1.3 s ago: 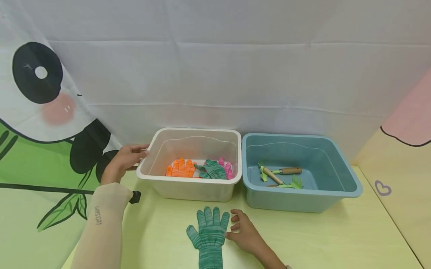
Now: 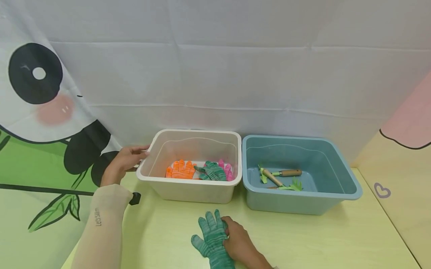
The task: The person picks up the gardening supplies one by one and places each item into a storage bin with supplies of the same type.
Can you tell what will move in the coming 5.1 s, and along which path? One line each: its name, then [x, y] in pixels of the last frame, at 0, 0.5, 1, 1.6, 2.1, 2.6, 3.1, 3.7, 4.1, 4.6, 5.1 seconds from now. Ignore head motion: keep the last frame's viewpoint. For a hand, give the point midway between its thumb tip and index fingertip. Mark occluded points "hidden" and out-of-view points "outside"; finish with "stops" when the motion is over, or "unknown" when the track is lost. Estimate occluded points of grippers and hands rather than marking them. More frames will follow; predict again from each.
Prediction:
green striped gardening glove: [215, 240] [219, 237] [221, 225] [220, 216] [220, 210] [221, 184] [221, 169] [224, 162] [224, 159] [223, 157] [221, 177]
right hand: [217, 228] [216, 225] [219, 213] [218, 203] [219, 196] [224, 176] [224, 161] [227, 154] [227, 150] [226, 147] [226, 146]

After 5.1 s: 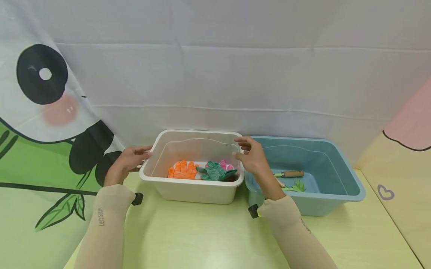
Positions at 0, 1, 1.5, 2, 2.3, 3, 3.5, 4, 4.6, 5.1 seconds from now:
right hand: [228, 146] [250, 157] [270, 160] [282, 163] [289, 166] [302, 170] [315, 172] [322, 171] [330, 172] [337, 172]

